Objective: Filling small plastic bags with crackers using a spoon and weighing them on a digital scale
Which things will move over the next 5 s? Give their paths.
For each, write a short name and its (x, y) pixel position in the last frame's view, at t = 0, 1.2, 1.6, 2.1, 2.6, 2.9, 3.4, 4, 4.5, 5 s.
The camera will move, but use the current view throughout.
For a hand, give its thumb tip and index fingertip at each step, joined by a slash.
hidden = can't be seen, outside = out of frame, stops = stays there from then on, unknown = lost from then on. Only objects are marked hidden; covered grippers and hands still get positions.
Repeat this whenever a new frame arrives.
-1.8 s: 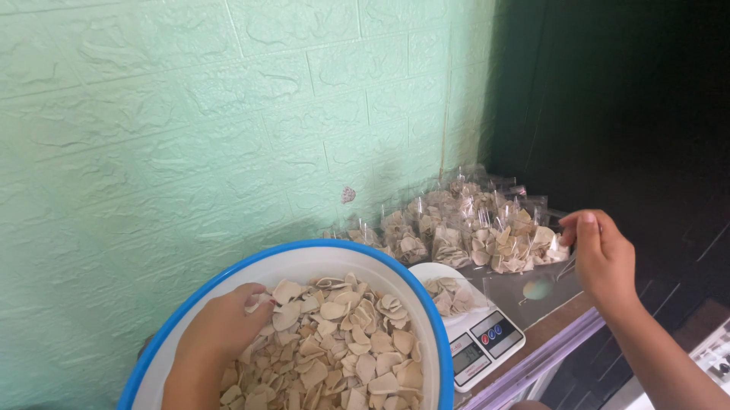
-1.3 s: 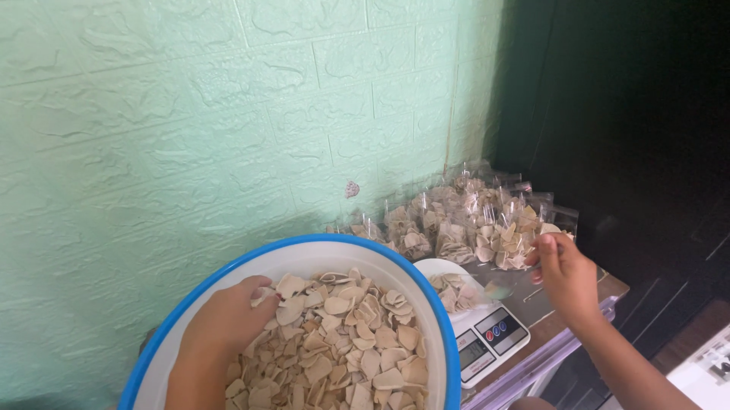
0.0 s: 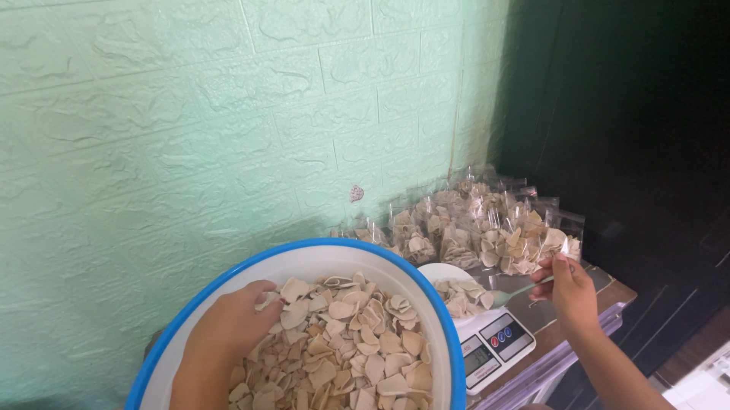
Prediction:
metal spoon: (520, 292) (524, 293) (525, 291) (535, 276) (461, 238) (516, 246) hidden hidden hidden hidden
small plastic bag full of crackers: (465, 298) (465, 298) (465, 298) (465, 298) (465, 298) (465, 298) (465, 298) (468, 274) (466, 264) (465, 258)
right hand: (560, 256)/(541, 267) (562, 254)/(546, 264) (565, 253)/(548, 263) (583, 246)/(564, 254) (521, 176)/(499, 192) (545, 192)/(526, 207) (497, 287)/(496, 283) (486, 254)/(488, 257) (462, 244)/(457, 248) (487, 236)/(469, 239)

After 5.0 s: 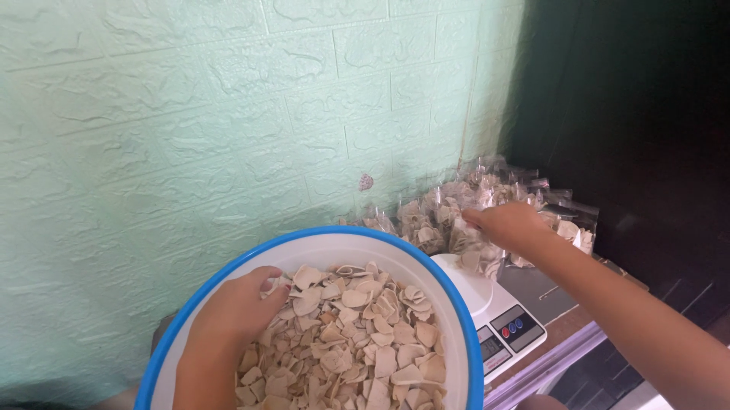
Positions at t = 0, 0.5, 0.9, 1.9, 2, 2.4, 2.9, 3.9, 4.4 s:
metal spoon: hidden hidden hidden (570, 231) (569, 232) (571, 231) (567, 230) (476, 224) (406, 219)
small plastic bag full of crackers: (478, 247) (480, 250) (509, 245) (503, 251) (501, 251) (502, 256) (497, 248) (492, 263) (492, 263)
left hand: (284, 287)/(279, 273) (285, 286)/(279, 275) (285, 287)/(279, 275) (284, 287)/(278, 277) (285, 288)/(279, 277) (283, 288)/(278, 277) (283, 290)/(278, 277) (281, 290)/(275, 277) (170, 266)/(184, 250)
right hand: (500, 225)/(481, 228) (490, 261)/(465, 224) (516, 247)/(498, 218) (504, 252)/(486, 221) (504, 255)/(487, 221) (506, 259)/(486, 219) (502, 259)/(484, 220) (524, 205)/(532, 161) (374, 169)/(358, 171)

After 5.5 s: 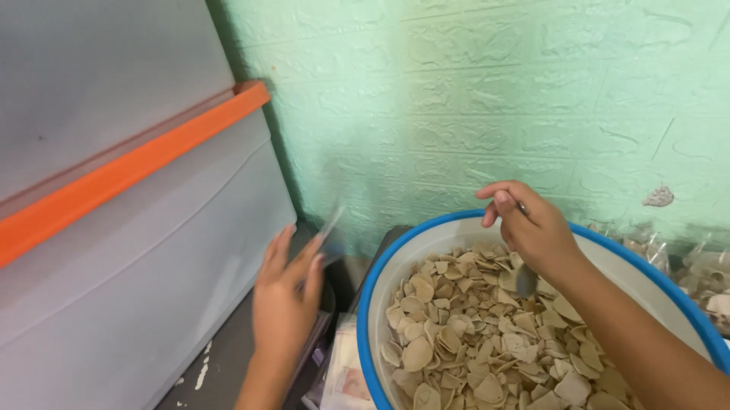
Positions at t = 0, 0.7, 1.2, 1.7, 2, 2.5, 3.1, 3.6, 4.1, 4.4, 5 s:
metal spoon: (526, 260) (564, 260) (573, 302) (563, 251) (554, 199) (542, 228) (549, 213) (529, 205) (531, 194) (542, 205) (586, 227)
small clear plastic bag: (327, 231) (504, 214) (468, 212) (464, 208) (497, 228) (502, 234) (509, 218) (501, 214) (499, 222) (493, 215) (476, 201)
left hand: (317, 260)/(320, 237) (483, 202)/(468, 195) (472, 210)/(460, 189) (472, 215)/(467, 201) (493, 230)/(489, 211) (500, 244)/(497, 221) (478, 188)/(491, 193) (469, 185)/(499, 199) (479, 190)/(505, 200) (465, 189)/(488, 194) (445, 185)/(467, 189)
right hand: (499, 191)/(479, 198) (532, 196)/(527, 202) (522, 224)/(520, 247) (614, 176)/(572, 207) (637, 171)/(596, 187) (589, 184)/(569, 206) (593, 189)/(577, 195) (594, 179)/(565, 185) (606, 174)/(575, 182) (630, 169)/(595, 182) (667, 183)/(618, 202)

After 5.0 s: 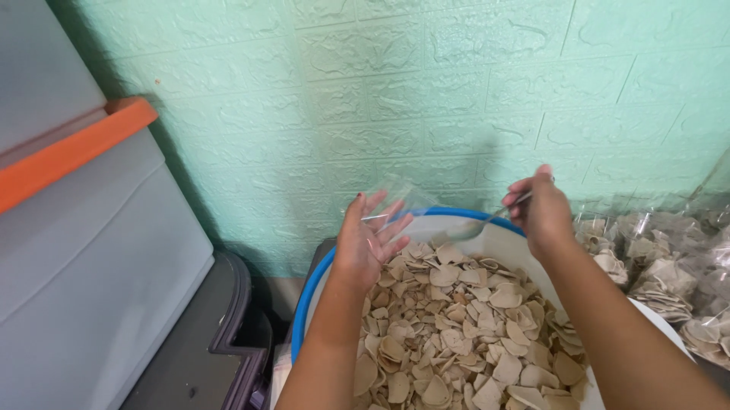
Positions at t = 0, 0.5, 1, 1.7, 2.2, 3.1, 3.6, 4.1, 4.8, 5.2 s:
metal spoon: (493, 216) (469, 252) (456, 242) (453, 234) (486, 202) (445, 221) (461, 202) (497, 213) (475, 233) (467, 238)
small clear plastic bag: (395, 207) (392, 207) (401, 207) (383, 213) (388, 215) (415, 240) (406, 227) (389, 213) (398, 214) (397, 216)
left hand: (362, 195)/(384, 196) (368, 195)/(393, 194) (369, 193)/(393, 192) (349, 198)/(369, 198) (358, 204)/(374, 208) (395, 213)/(423, 222) (375, 202)/(405, 207) (352, 195)/(384, 194) (363, 197)/(393, 198) (362, 197)/(394, 198)
right hand: (548, 170)/(514, 190) (492, 199)/(481, 214) (479, 215)/(468, 228) (491, 199)/(478, 213) (543, 176)/(518, 188) (483, 178)/(466, 196) (525, 163)/(497, 177) (556, 165)/(529, 185) (495, 188)/(485, 213) (476, 199)/(473, 222)

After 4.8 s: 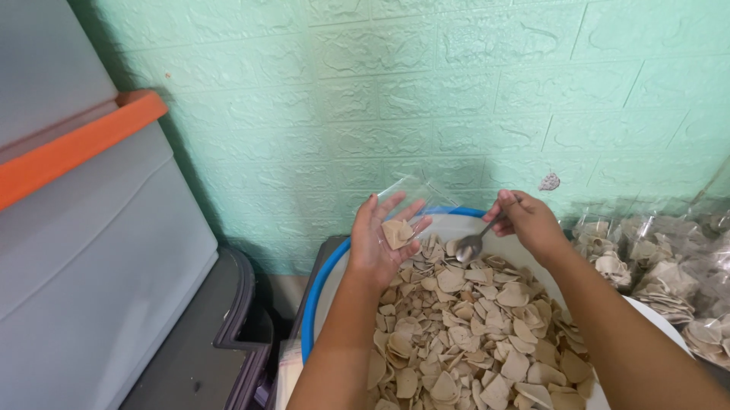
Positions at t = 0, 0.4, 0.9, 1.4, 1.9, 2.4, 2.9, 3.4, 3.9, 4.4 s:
metal spoon: (482, 232) (474, 237) (473, 240) (454, 277) (435, 288) (435, 291) (470, 225) (480, 200) (468, 206) (504, 194)
small clear plastic bag: (408, 212) (407, 213) (408, 213) (409, 213) (409, 213) (405, 212) (400, 225) (418, 232) (416, 228) (399, 213)
left hand: (374, 194)/(403, 196) (373, 194)/(404, 196) (374, 195)/(404, 197) (377, 194)/(407, 195) (376, 193)/(405, 195) (370, 192)/(400, 192) (365, 204)/(389, 206) (383, 206)/(410, 210) (385, 204)/(415, 209) (359, 198)/(391, 197)
right hand: (503, 188)/(492, 213) (484, 198)/(480, 222) (491, 189)/(482, 217) (451, 226)/(450, 251) (437, 241)/(437, 262) (428, 250)/(430, 273) (505, 178)/(490, 202) (537, 167)/(511, 189) (525, 165)/(498, 188) (588, 164)/(542, 178)

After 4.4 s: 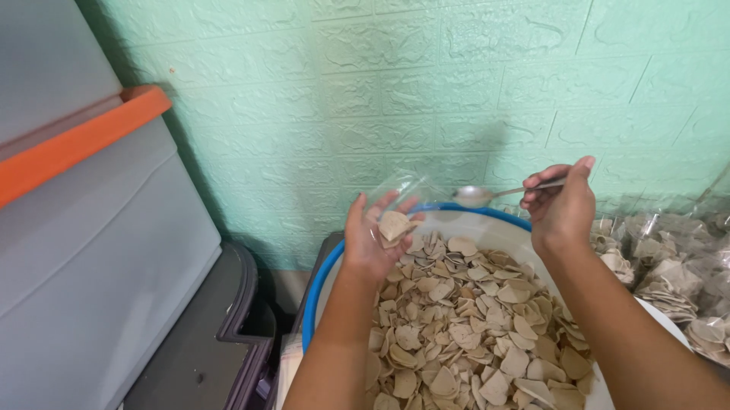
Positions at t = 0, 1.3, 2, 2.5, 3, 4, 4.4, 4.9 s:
metal spoon: (506, 191) (474, 254) (517, 284) (522, 276) (457, 250) (450, 303) (375, 361) (387, 339)
small clear plastic bag: (400, 210) (395, 199) (398, 199) (394, 200) (396, 201) (390, 196) (379, 192) (382, 192)
left hand: (360, 195)/(393, 194) (350, 187)/(387, 180) (352, 184)/(391, 181) (352, 186)/(388, 183) (351, 184)/(388, 180) (343, 185)/(384, 174) (333, 183)/(373, 169) (334, 183)/(373, 172)
right hand: (592, 162)/(546, 176) (478, 206)/(475, 226) (492, 223)/(504, 254) (499, 218)/(503, 242) (477, 218)/(477, 228) (432, 271)/(441, 285) (369, 324)/(377, 341) (388, 312)/(389, 327)

